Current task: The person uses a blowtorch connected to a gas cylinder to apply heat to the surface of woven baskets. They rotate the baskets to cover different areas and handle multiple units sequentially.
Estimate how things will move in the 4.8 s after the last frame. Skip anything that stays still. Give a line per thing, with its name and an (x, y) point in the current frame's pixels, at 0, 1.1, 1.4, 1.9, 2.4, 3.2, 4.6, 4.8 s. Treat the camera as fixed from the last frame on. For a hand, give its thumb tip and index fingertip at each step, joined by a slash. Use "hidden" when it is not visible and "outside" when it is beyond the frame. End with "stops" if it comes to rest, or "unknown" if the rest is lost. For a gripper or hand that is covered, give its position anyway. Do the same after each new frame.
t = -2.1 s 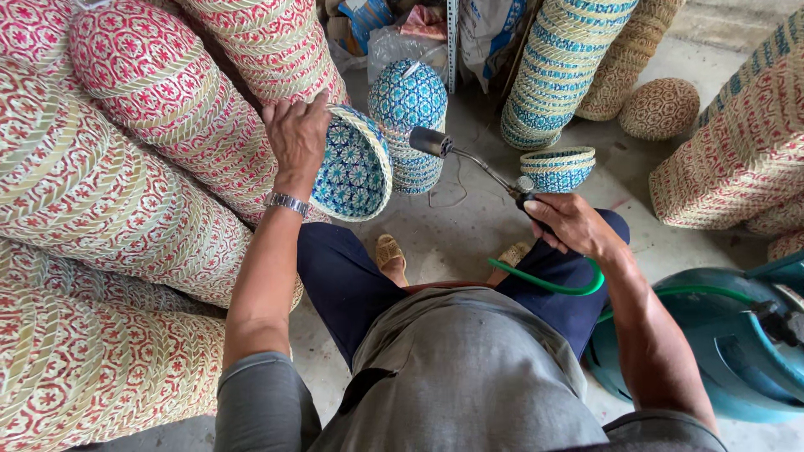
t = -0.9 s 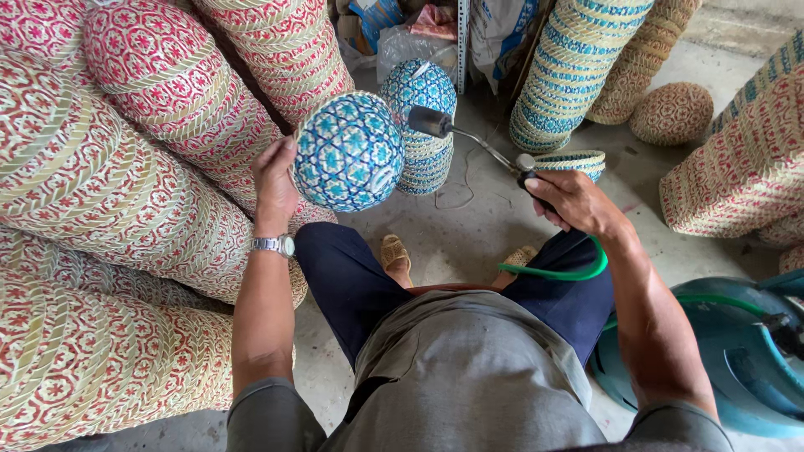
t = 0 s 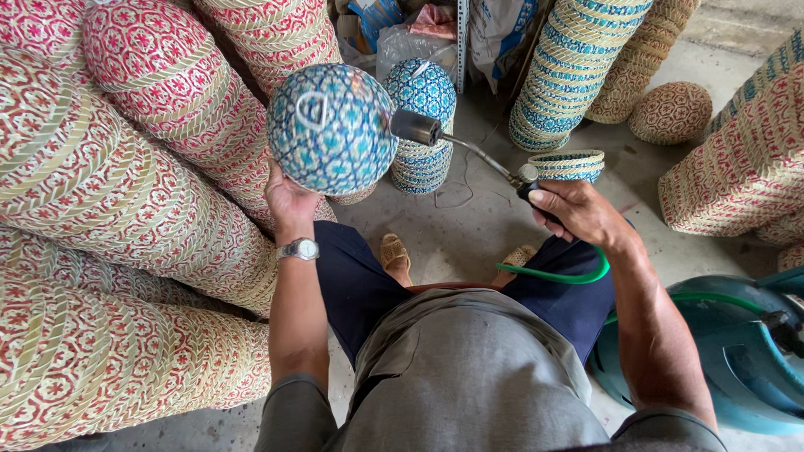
gas blowtorch with green hose: (490, 159) (456, 184) (495, 140) (485, 179) (498, 157) (546, 80) (511, 68) (515, 77)
blue patterned woven dome basket: (333, 128) (332, 123) (352, 129) (339, 119) (350, 130) (402, 84) (411, 61) (411, 61)
left hand: (269, 159)/(287, 141) (297, 134)/(303, 131) (301, 131)/(306, 128) (294, 141)/(300, 132) (313, 150)/(316, 140) (364, 102)/(372, 94) (497, 180)/(496, 171) (537, 172)/(540, 141)
right hand: (534, 193)/(539, 219) (502, 211)/(508, 223) (529, 172)/(541, 196) (521, 205)/(537, 228) (540, 188)/(549, 207) (557, 121)/(547, 136) (516, 105)/(519, 107) (526, 112)/(529, 112)

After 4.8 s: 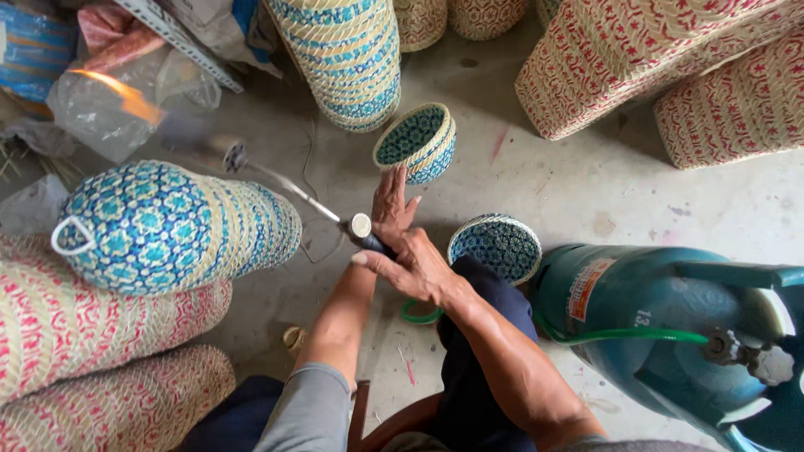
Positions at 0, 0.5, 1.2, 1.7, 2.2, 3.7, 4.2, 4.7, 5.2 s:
gas blowtorch with green hose: (312, 202) (336, 177) (357, 224) (370, 331) outside outside outside outside outside
blue patterned woven dome basket: (412, 138) (393, 197) (303, 359) (232, 375) (79, 417) outside outside outside (88, 430)
blue patterned woven dome basket: (431, 161) (423, 199) (394, 351) stops
left hand: (420, 199)/(402, 162) (420, 244)/(415, 233) (353, 363)/(350, 359) outside/(187, 434) outside outside outside outside outside
right hand: (361, 263)/(364, 235) (382, 237)/(386, 213) (391, 282)/(408, 270) (424, 382)/(436, 373) outside outside outside outside outside

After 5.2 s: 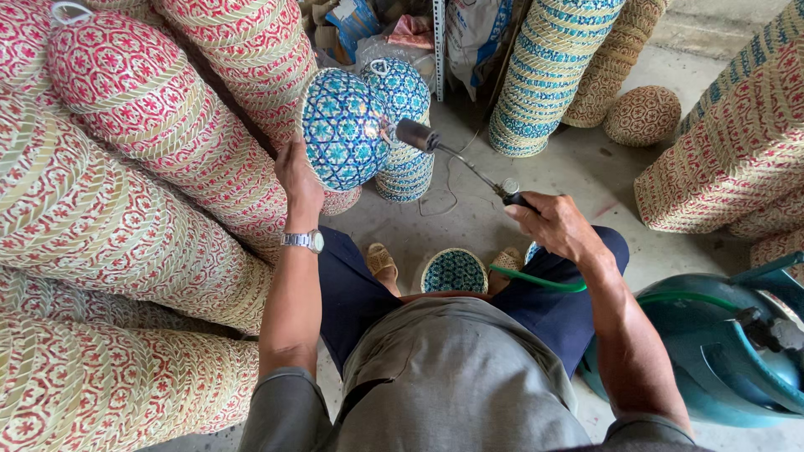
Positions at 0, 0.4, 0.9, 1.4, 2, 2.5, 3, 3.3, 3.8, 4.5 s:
gas blowtorch with green hose: (474, 168) (464, 187) (445, 151) (464, 188) (462, 155) (471, 159) (464, 116) (474, 127) (472, 128) (504, 99)
blue patterned woven dome basket: (343, 129) (340, 133) (364, 139) (341, 131) (357, 138) (312, 114) (356, 131) (353, 126) (397, 137) (464, 203)
left hand: (295, 136)/(306, 130) (290, 145)/(301, 136) (336, 152)/(339, 139) (299, 150)/(308, 137) (347, 158)/(343, 141) (346, 182)/(354, 169) (368, 201)/(374, 195) (370, 197)/(376, 188) (417, 211)/(423, 198) (405, 174)/(386, 141)
right hand: (511, 214)/(523, 224) (506, 221)/(522, 234) (485, 194)/(497, 198) (502, 222)/(520, 236) (508, 189)/(524, 203) (510, 195)/(524, 201) (496, 157)/(511, 165) (507, 175)/(519, 180) (482, 183)/(499, 187) (516, 176)/(535, 169)

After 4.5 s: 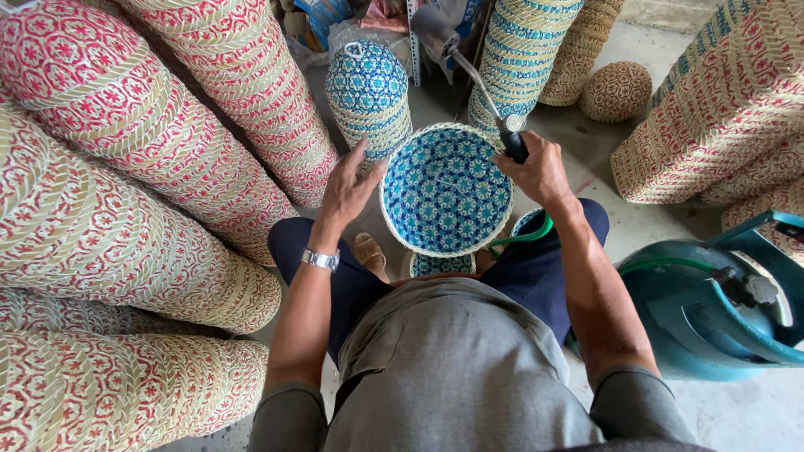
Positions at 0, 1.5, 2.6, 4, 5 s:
gas blowtorch with green hose: (480, 84) (404, 182) (453, 178) (470, 101) (473, 149)
blue patterned woven dome basket: (446, 191) (322, 117) (317, 107) (405, 172) (313, 99)
left hand: (385, 164)/(364, 132) (334, 184)/(297, 173) (308, 169)/(290, 155) (367, 153)/(324, 122) (267, 145)/(278, 124)
right hand: (497, 161)/(515, 153) (443, 211)/(455, 210) (493, 213)/(505, 232) (468, 167)/(480, 174) (509, 202)/(518, 222)

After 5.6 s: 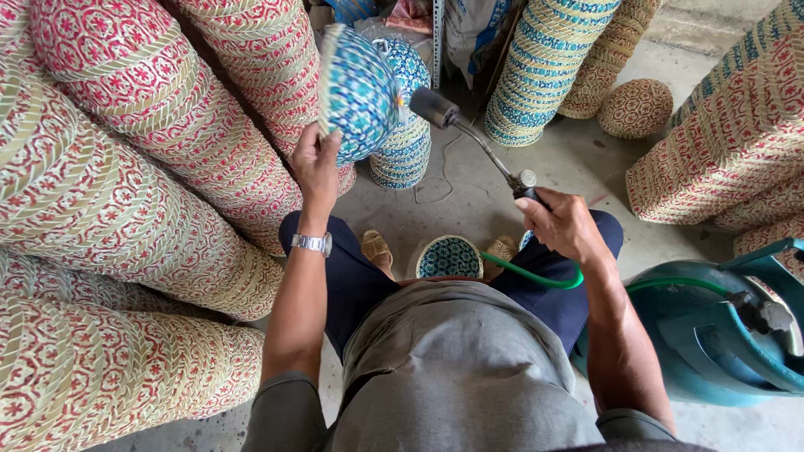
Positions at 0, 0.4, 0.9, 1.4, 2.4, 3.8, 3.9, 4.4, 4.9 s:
gas blowtorch with green hose: (491, 153) (478, 150) (499, 127) (540, 105) (495, 97) (508, 79) (503, 79) (493, 85) (494, 86)
blue patterned woven dome basket: (358, 95) (382, 106) (401, 121) (389, 45) (387, 62) (404, 54) stops
left hand: (337, 136)/(340, 129) (366, 170)/(374, 164) (380, 175)/(386, 168) (363, 87)/(362, 77) (383, 86)/(344, 71) (456, 233)/(431, 231) (460, 224)/(433, 227) (465, 233)/(454, 222) (457, 232)/(452, 240)
right hand: (519, 204)/(527, 218) (517, 195)/(531, 193) (526, 178)/(531, 186) (549, 159)/(547, 180) (507, 140)/(508, 154) (508, 115)/(509, 124) (504, 114)/(506, 121) stops

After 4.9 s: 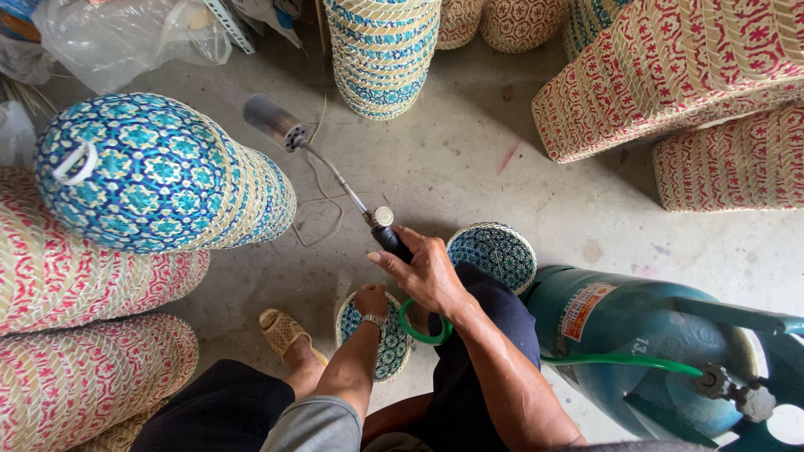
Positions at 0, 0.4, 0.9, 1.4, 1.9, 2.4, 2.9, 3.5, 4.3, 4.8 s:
gas blowtorch with green hose: (345, 187) (379, 166) (407, 232) (385, 350) (377, 370) (347, 446) outside outside outside outside
blue patterned woven dome basket: (374, 334) (360, 318) (238, 420) outside outside outside outside outside outside outside
left hand: (382, 283)/(379, 290) (349, 302)/(346, 299) (200, 432)/(214, 400) outside outside outside outside outside outside outside
right hand: (371, 257)/(383, 239) (400, 244)/(406, 240) (419, 291)/(424, 295) (404, 402)/(412, 401) (401, 416)/(412, 419) outside outside outside outside outside

